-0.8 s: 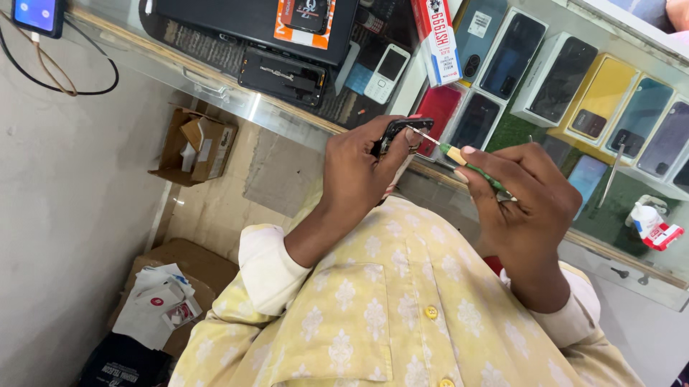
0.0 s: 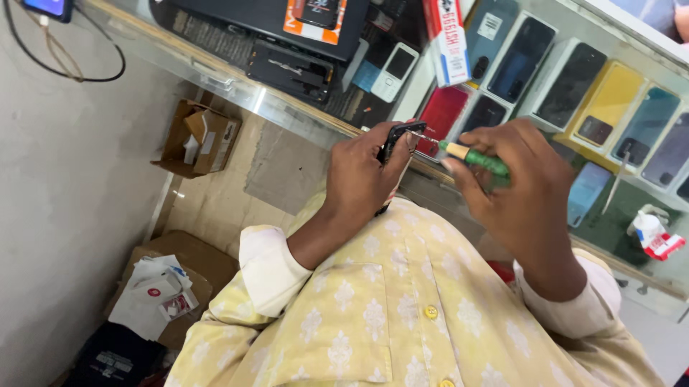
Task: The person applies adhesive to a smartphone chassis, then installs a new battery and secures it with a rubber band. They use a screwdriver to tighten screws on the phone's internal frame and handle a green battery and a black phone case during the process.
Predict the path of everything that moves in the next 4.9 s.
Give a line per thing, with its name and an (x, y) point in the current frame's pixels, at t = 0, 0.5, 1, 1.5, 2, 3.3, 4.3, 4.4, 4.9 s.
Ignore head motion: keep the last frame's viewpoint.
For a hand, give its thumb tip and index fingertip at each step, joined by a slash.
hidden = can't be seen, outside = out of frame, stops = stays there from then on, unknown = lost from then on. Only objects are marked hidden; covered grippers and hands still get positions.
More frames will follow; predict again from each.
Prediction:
opened smartphone with exposed battery: (401, 163) (372, 169) (349, 173) (325, 175) (278, 190) (297, 177) (339, 176) stops
green and yellow screwdriver: (465, 154) (425, 155) (391, 153) (384, 112) (299, 72) (327, 93) (368, 126) (375, 117) (376, 110)
left hand: (412, 136)/(413, 125) (380, 139)/(378, 131) (353, 138)/(351, 134) (320, 133)/(324, 124) (253, 149)/(267, 141) (286, 140)/(303, 137) (345, 136)/(361, 138) (347, 139)/(360, 145) (350, 137)/(359, 152)
right hand: (453, 158)/(473, 150) (417, 154)/(432, 149) (379, 154)/(392, 141) (383, 115)/(376, 94) (287, 81)/(289, 72) (314, 94)/(318, 92) (350, 127)/(338, 116) (348, 126)/(344, 116) (347, 121)/(347, 112)

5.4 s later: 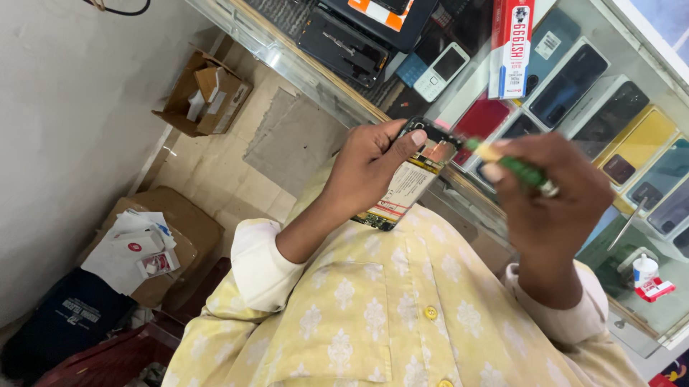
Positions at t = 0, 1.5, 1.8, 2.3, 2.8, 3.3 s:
opened smartphone with exposed battery: (407, 176) (457, 173) (459, 176) (451, 178) (427, 181) (334, 186)
green and yellow screwdriver: (502, 159) (514, 198) (519, 201) (514, 199) (483, 188) (400, 65)
left hand: (422, 134)/(431, 148) (467, 160)/(464, 161) (469, 162)/(461, 166) (459, 163)/(457, 166) (434, 159)/(435, 160) (325, 141)/(342, 136)
right hand: (493, 157)/(503, 142) (509, 201)/(527, 195) (504, 204)/(524, 199) (499, 201)/(516, 196) (474, 185)/(485, 176) (383, 69)/(387, 58)

